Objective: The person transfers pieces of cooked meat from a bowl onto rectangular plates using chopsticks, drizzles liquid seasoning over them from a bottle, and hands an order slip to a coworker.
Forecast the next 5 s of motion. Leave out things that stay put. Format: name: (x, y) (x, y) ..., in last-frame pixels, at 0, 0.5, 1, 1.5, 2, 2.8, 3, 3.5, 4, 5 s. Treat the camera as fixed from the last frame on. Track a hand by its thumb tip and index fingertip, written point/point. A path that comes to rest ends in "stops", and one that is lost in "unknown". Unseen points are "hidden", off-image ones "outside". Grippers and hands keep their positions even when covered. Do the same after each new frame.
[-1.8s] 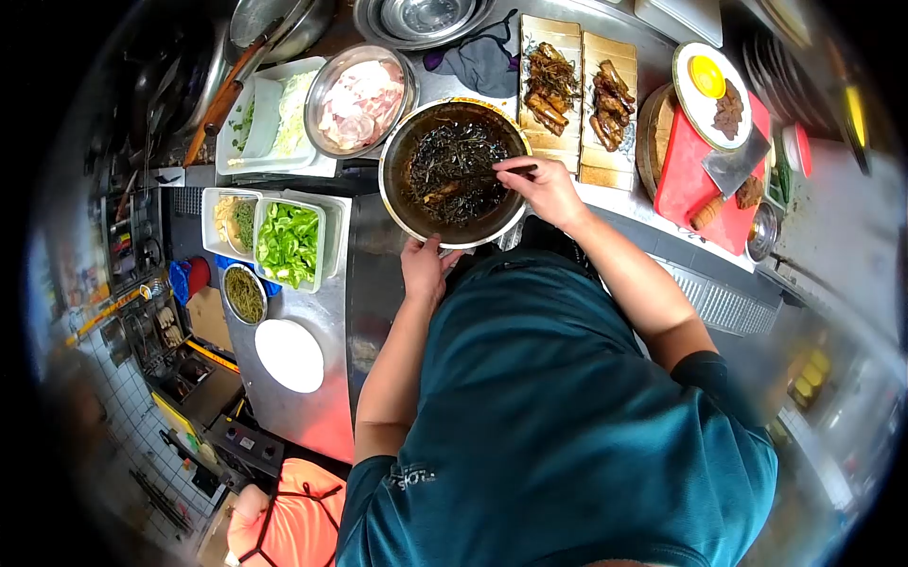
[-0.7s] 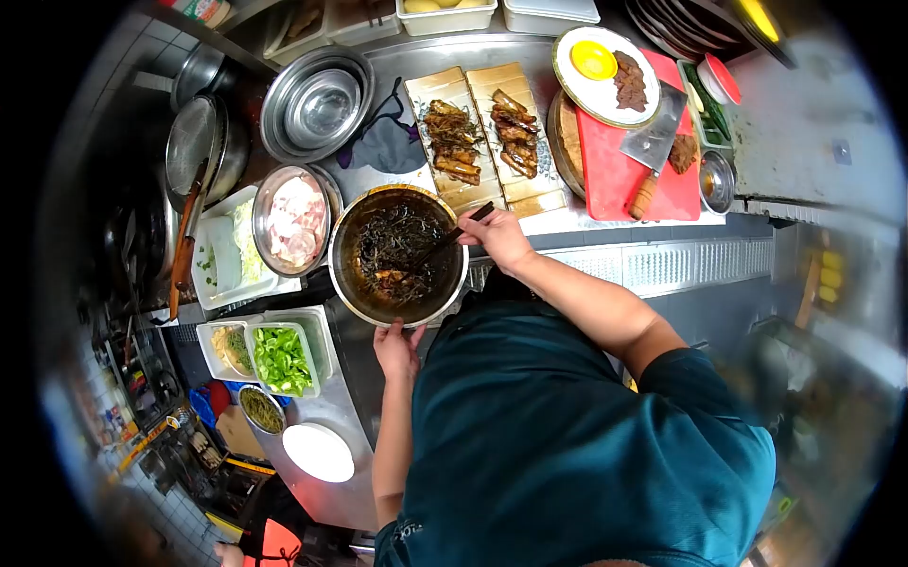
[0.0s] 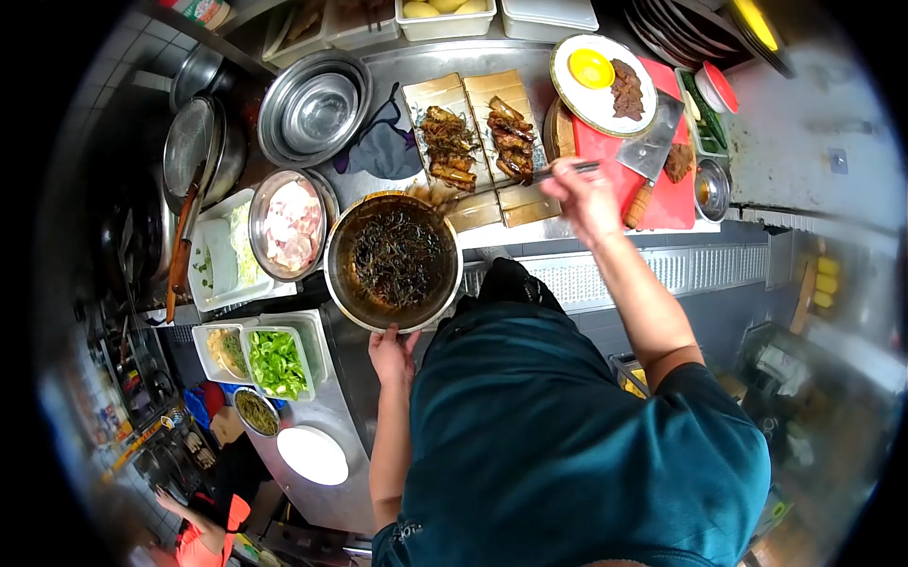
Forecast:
large steel bowl of dark sauce: (393, 262) (394, 261) (393, 263) (397, 276) (375, 270) (379, 256) (383, 231) (401, 175) (390, 156) (350, 143)
pair of dark chopsticks: (518, 180) (558, 102) (557, 99) (559, 115) (515, 186) (526, 179) (520, 192) (522, 170) (497, 191) (507, 160)
piece of cooked rib meat: (424, 194) (501, 109) stops
clump of dark cooked leaves: hidden hidden hidden hidden hidden hidden hidden hidden (431, 174) (420, 139)
left hand: (393, 323)/(393, 317) (393, 323)/(392, 319) (393, 322)/(391, 317) (393, 337)/(390, 329) (371, 342)/(368, 334) (372, 331)/(368, 319) (381, 309)/(375, 297) (404, 253)/(398, 245) (388, 236)/(382, 227) (345, 218)/(338, 203)
right hand: (561, 165)/(557, 164) (574, 96)/(573, 93) (574, 93)/(573, 86) (597, 115)/(592, 106) (535, 184)/(534, 172) (561, 177)/(558, 169) (559, 194)/(550, 182) (534, 174)/(527, 161) (513, 199)/(505, 187) (556, 168)/(552, 161)

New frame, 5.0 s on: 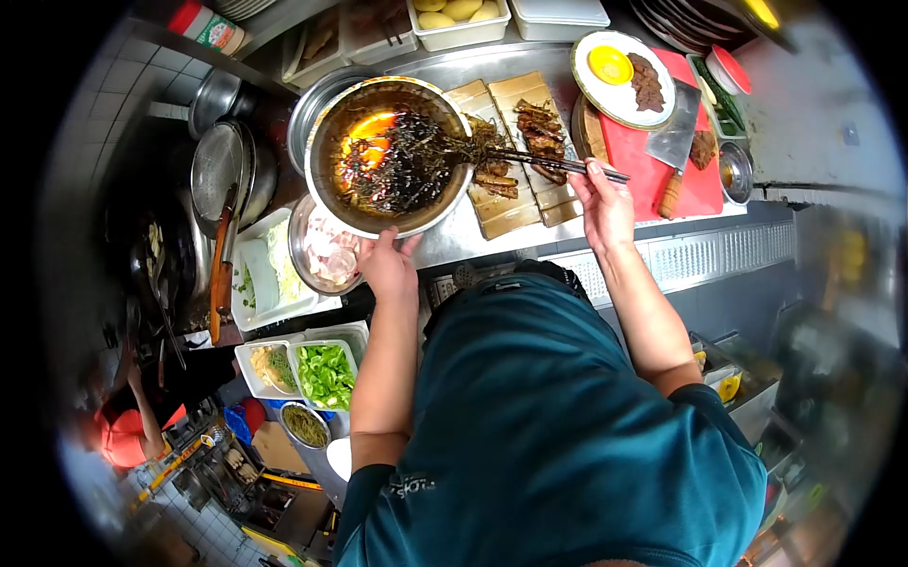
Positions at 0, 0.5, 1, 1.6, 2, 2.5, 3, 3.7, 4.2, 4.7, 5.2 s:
large steel bowl of dark sauce: (390, 156) (358, 147) (359, 150) (372, 151) (376, 152) (375, 151) (376, 152) (437, 131) (483, 120) (470, 105) (450, 100)
pair of dark chopsticks: (546, 162) (542, 132) (538, 132) (547, 168) (546, 175) (548, 145) (542, 122) (551, 162) (601, 160) (635, 160) (610, 145)
clump of dark cooked leaves: (463, 147) (475, 127) (474, 130) (483, 145) (486, 152) (488, 148) (506, 164) stops
clump of dark cooked leaves: hidden hidden hidden hidden hidden hidden hidden (481, 154) (534, 130) (573, 120) (560, 121)
left hand: (393, 229)/(384, 215) (365, 217)/(354, 204) (365, 225)/(354, 209) (378, 227)/(365, 211) (381, 229)/(368, 213) (380, 230)/(368, 214) (384, 228)/(373, 214) (431, 207)/(426, 199) (463, 192)/(458, 176) (455, 175)/(448, 160) (440, 175)/(430, 159)
right hand: (594, 167)/(588, 160) (566, 131)/(564, 128) (568, 132)/(566, 128) (575, 165)/(571, 162) (572, 175)/(571, 170) (573, 145)/(571, 141) (571, 124)/(567, 117) (572, 166)/(569, 157) (633, 172)/(629, 165) (665, 177)/(661, 170) (632, 154)/(630, 150)

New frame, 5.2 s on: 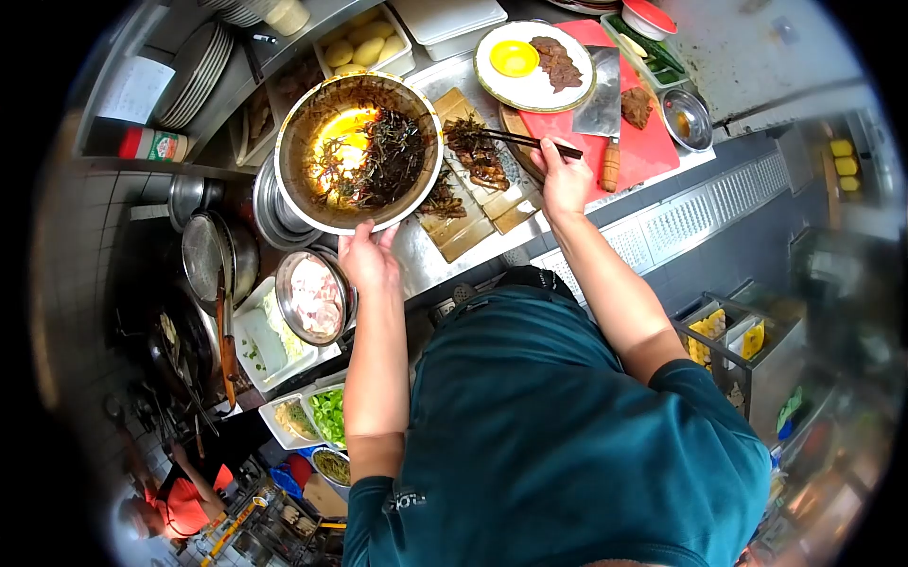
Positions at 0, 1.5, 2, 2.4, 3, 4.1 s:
large steel bowl of dark sauce: (359, 153) (357, 158) (352, 162) (347, 164) (339, 164) (338, 222)
pair of dark chopsticks: (522, 140) (519, 165) (527, 142) (503, 121) (519, 141) (417, 183)
left hand: (370, 223)/(359, 211) (369, 230)/(358, 219) (364, 234)/(354, 223) (363, 236)/(350, 224) (355, 235)/(344, 224) (340, 298)/(333, 300)
right hand: (547, 141)/(545, 138) (539, 166)/(542, 159) (542, 141)/(544, 136) (520, 116)/(518, 115) (536, 136)/(538, 132) (446, 161)/(443, 159)

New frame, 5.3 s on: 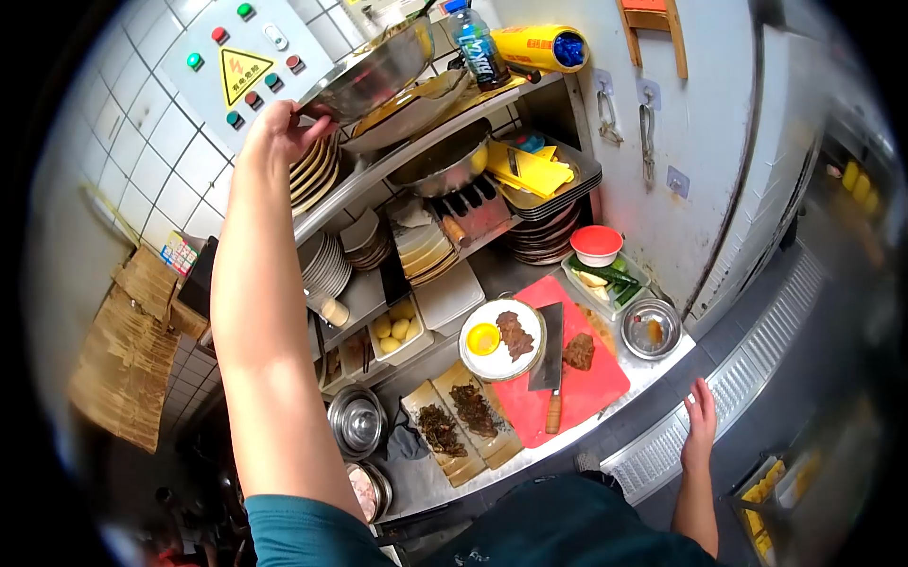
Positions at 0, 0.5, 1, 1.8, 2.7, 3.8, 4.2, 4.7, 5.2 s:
large steel bowl of dark sauce: (369, 74) (388, 91) hidden hidden hidden hidden hidden hidden hidden
clear plastic seasoning bottle: (326, 308) (326, 308) (326, 308) hidden (394, 472) (382, 428) (378, 425) (422, 431) (415, 414)
left hand: (300, 110)/(312, 108) (334, 101)/(351, 103) unknown
right hand: (695, 402)/(700, 381) (713, 399)/(719, 382) unknown

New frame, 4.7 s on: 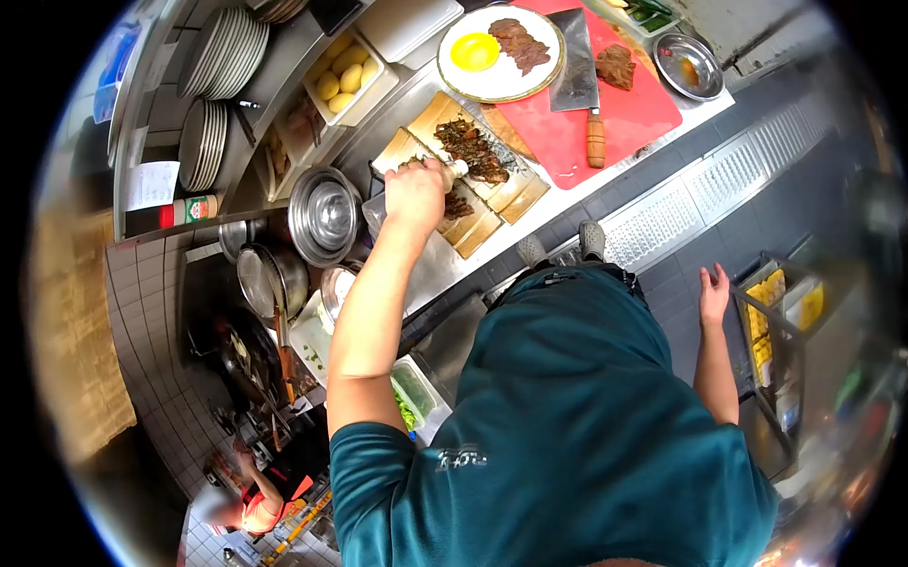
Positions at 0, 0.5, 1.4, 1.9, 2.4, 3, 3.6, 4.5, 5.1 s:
tan rectangular plate: (440, 196) (440, 196) (440, 196) (440, 196) (440, 196) (440, 196) (440, 196) (434, 190) (452, 237)
tan rectangular plate: (477, 156) (477, 156) (477, 156) (477, 156) (477, 156) (477, 156) (477, 156) (476, 156) (503, 186)
clear plastic seasoning bottle: (411, 193) (397, 172) (406, 185) (410, 182) (404, 161) (241, 53) (257, 58) stops
white paper order slip: hidden hidden hidden hidden hidden (171, 54) (172, 77) hidden hidden
left hand: (426, 186)/(425, 173) (412, 162)/(408, 149) (422, 179)/(418, 167) (423, 181)/(419, 169) (407, 168)/(383, 147) (245, 49)/(217, 67) (161, 93)/(161, 89) (459, 240)/(459, 239) (470, 292)/(469, 290)
right hand: (704, 270)/(716, 263) (707, 278)/(719, 273) (704, 270)/(718, 263) (698, 270)/(712, 262) (699, 272)/(714, 265) (684, 290)/(701, 282) (659, 279)/(675, 268) (537, 192)/(546, 188) (563, 232)/(563, 228)

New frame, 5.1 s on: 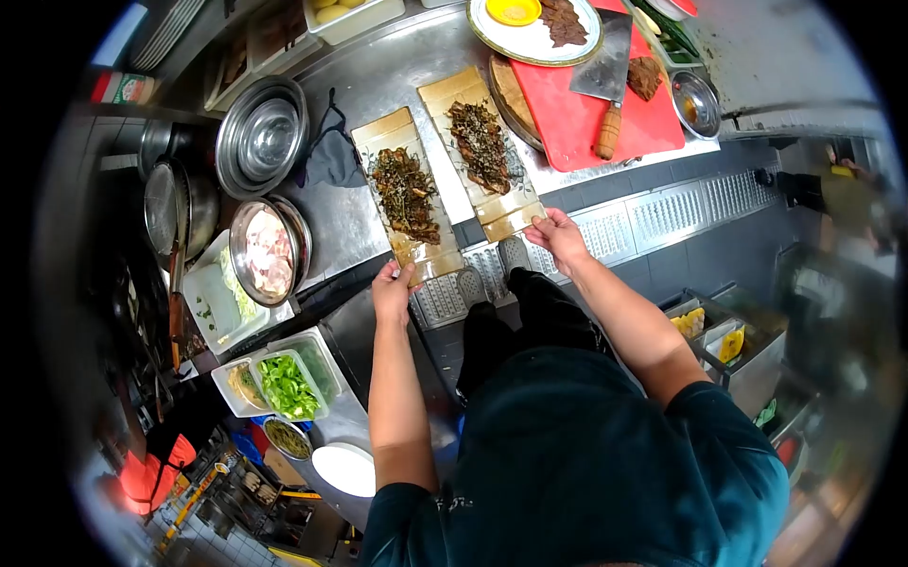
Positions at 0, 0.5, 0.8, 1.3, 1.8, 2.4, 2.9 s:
tan rectangular plate: (406, 194) (409, 176) stops
white paper order slip: hidden hidden (405, 252) (547, 295) (659, 312) (649, 302) (630, 330)
left hand: (412, 263)/(410, 260) (418, 242)/(417, 242) (398, 243)/(400, 240) (536, 306)/(527, 281) (650, 319)/(646, 297) (649, 306)/(645, 290) (606, 308)/(601, 296)
right hand: (535, 218)/(534, 214) (535, 211)/(538, 207) (541, 225)/(547, 213) (583, 349)/(589, 339) (614, 377)/(618, 370) (601, 372)/(603, 365) (562, 364)/(566, 354)

